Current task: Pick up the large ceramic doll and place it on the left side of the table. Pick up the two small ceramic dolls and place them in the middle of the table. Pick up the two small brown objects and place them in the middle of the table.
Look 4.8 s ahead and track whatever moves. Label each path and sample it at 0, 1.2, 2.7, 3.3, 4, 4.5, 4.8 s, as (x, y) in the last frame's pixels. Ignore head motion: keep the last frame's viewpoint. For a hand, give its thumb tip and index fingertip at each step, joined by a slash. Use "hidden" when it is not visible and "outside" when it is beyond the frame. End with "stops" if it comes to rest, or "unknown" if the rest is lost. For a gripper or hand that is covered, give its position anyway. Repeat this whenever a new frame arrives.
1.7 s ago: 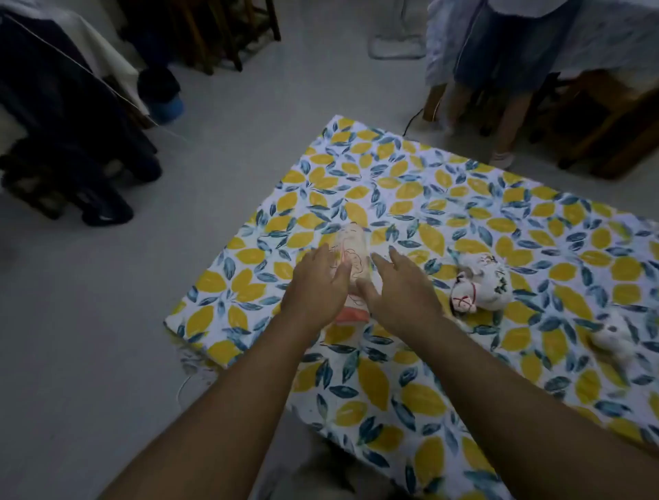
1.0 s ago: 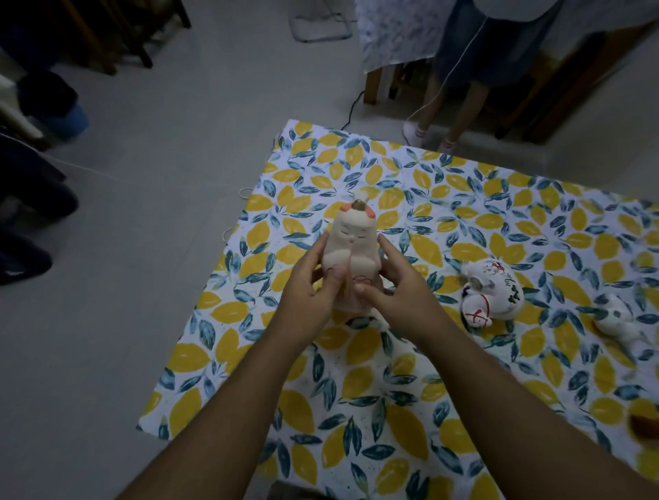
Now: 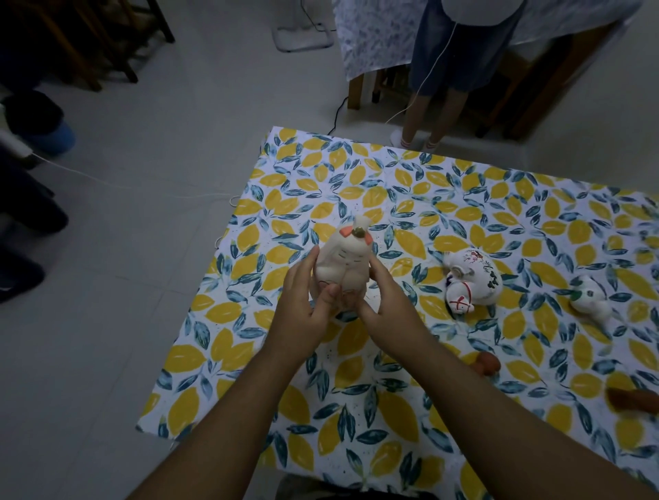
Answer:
painted ceramic lucky cat figurine: (472, 280) (509, 268) (419, 299) stops
small white ceramic figurine: (591, 300) (584, 293) (491, 311) stops
small brown gourd-shaped object: (484, 364) (484, 364) (484, 364) (515, 373) (559, 327) stops
small brown gourd-shaped object: (633, 400) (633, 400) (633, 400) (643, 400) (612, 334) (595, 329) (600, 335)
left hand: (334, 283)/(316, 249) (521, 276)/(495, 240) (492, 335)/(466, 290) (538, 389)/(518, 361) (573, 339)/(563, 309) stops
right hand: (350, 290)/(364, 249) (573, 297)/(576, 273) (504, 332)/(517, 306) (629, 387)/(643, 377) (610, 336)/(600, 316) (587, 337)/(587, 311) (592, 343)/(592, 321)

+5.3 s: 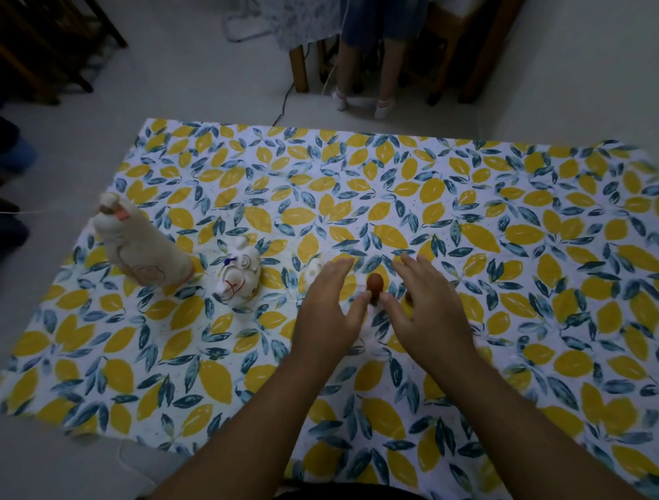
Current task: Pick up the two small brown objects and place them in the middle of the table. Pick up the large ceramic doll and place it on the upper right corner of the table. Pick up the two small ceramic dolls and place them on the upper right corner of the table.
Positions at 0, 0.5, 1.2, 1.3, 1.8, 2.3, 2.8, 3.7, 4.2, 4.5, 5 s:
large ceramic doll: (142, 245) (142, 245) (146, 240) (138, 234) (197, 169) (523, 185) outside outside stops
painted ceramic lucky cat figurine: (237, 274) (237, 274) (237, 274) (237, 274) (237, 274) (237, 274) (237, 274) (237, 274) (237, 274) (238, 269) (239, 260)
left hand: (368, 291)/(351, 256) (144, 290)/(108, 255) (122, 263)/(110, 223) (115, 254)/(101, 214) (125, 161)/(136, 129) (523, 149)/(545, 132) outside (628, 150)/(623, 138) (326, 235)/(314, 209) (260, 267)/(233, 231) (246, 278)/(230, 251)
right hand: (385, 292)/(395, 259) (166, 277)/(187, 231) (119, 265)/(127, 220) (104, 257)/(115, 210) (161, 204)/(200, 146) (517, 202)/(587, 169) outside (649, 190)/outside (357, 253)/(378, 219) (289, 284)/(306, 248) (292, 283)/(303, 254)

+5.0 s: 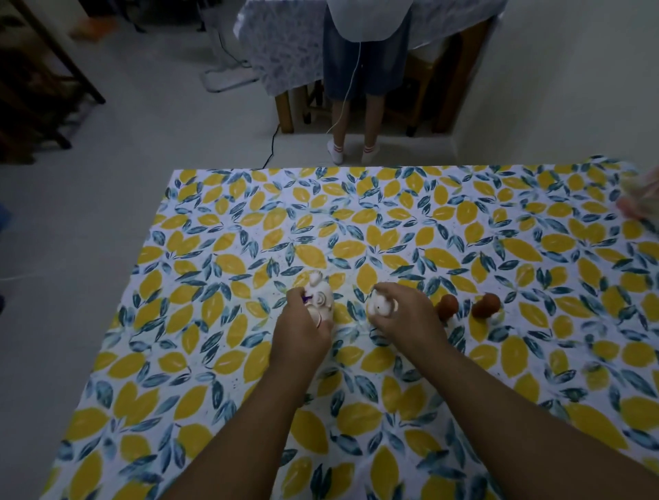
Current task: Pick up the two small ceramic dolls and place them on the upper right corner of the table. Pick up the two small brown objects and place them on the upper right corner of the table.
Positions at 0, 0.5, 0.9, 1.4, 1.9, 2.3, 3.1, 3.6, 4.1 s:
painted ceramic lucky cat figurine: (316, 299) (536, 240) outside outside outside stops
small white ceramic figurine: (380, 305) (577, 269) outside outside outside stops
small brown gourd-shaped object: (446, 307) (446, 307) (446, 307) (446, 307) (446, 307) (494, 315) (603, 331) outside outside
small brown gourd-shaped object: (486, 306) (486, 306) (486, 306) (486, 306) (486, 306) (486, 306) outside outside outside
left hand: (330, 316)/(307, 291) (553, 255)/(540, 219) outside outside (621, 256)/(606, 229) (473, 306)/(459, 275) (620, 345)/(627, 324) outside outside
right hand: (372, 315)/(376, 285) (573, 268)/(590, 247) outside outside (648, 286)/(654, 270) (494, 316)/(489, 277) outside outside outside

